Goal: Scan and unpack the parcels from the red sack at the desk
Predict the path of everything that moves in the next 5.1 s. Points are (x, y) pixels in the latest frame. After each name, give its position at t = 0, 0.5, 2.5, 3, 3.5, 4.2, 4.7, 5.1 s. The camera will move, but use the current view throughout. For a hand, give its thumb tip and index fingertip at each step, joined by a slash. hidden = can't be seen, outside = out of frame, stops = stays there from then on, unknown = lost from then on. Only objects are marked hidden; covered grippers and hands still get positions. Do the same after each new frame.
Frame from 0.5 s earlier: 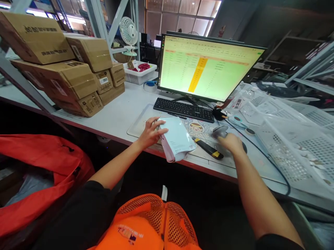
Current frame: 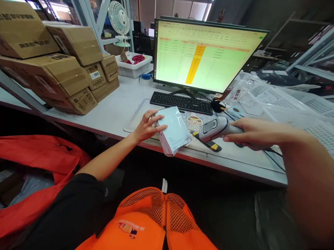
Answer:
pale blue and pink pouch: (173, 130) (166, 124) hidden hidden hidden hidden hidden hidden
grey barcode scanner: (219, 129) (219, 122) (223, 131) stops
white mailer with green stripe: hidden hidden hidden hidden outside outside (159, 129) (181, 126)
left hand: (159, 126)/(163, 127) (150, 124)/(148, 115) (154, 128)/(155, 124) outside (9, 184)/(2, 185) outside (148, 143)/(143, 125) (168, 122)/(167, 112)
right hand: (221, 138)/(230, 137) (216, 129)/(219, 130) unknown

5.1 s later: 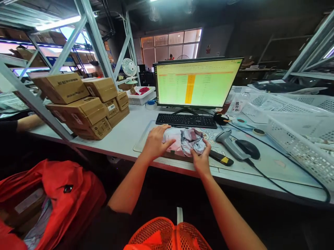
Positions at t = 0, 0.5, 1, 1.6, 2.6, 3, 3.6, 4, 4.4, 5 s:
grey barcode scanner: (231, 144) (231, 144) (231, 144) (227, 142) (225, 133) (212, 154) (228, 140) hidden hidden hidden
white mailer with green stripe: (184, 141) (177, 144) (180, 142) (180, 146) (180, 147) (179, 146) (179, 146) (178, 145) (177, 145) (157, 126)
left hand: (171, 138)/(169, 130) (165, 140)/(165, 136) (178, 140)/(178, 136) (184, 157)/(179, 139) (185, 161)/(180, 140) (185, 162)/(180, 141) (179, 168)/(178, 144) (177, 158)/(177, 144) (177, 158)/(177, 144) (145, 125)/(150, 132)
right hand: (192, 148)/(202, 140) (179, 143)/(175, 136) (180, 145)/(177, 140) (217, 137)/(223, 133) (220, 140)/(225, 141) (210, 163)/(205, 157) (224, 143)/(231, 142) (202, 127)/(202, 123) (197, 127)/(199, 124) (201, 141)/(201, 136)

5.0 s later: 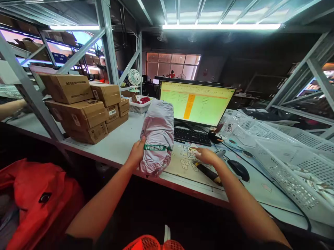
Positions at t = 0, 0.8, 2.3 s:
black and yellow utility knife: (208, 172) (192, 161) (207, 171)
white mailer with green stripe: (158, 138) (167, 156) (161, 162)
left hand: (147, 135)/(150, 142) (160, 155)/(160, 156) (144, 131)/(144, 131)
right hand: (196, 157)/(196, 152) (193, 162)/(186, 155) (160, 187)/(163, 191)

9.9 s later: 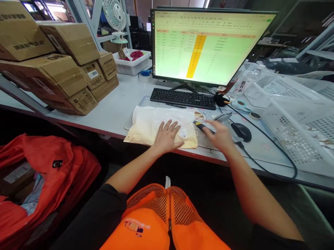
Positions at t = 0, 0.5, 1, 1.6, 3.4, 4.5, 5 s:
grey barcode scanner: (225, 125) (227, 119) (226, 118) (230, 127) stops
pink mailer: hidden hidden hidden hidden hidden (34, 167) outside
left hand: (183, 141)/(180, 126) (184, 144)/(181, 125) (184, 142)/(182, 123) (158, 147)/(160, 126) unknown
right hand: (203, 128)/(203, 122) (218, 127)/(223, 130) (221, 123)/(226, 124) (194, 108)/(196, 103) unknown

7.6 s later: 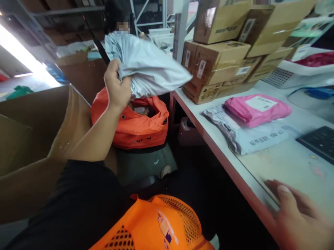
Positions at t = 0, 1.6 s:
red sack: (133, 122) (126, 114)
left hand: (127, 75)/(126, 71) (112, 111)/(105, 112)

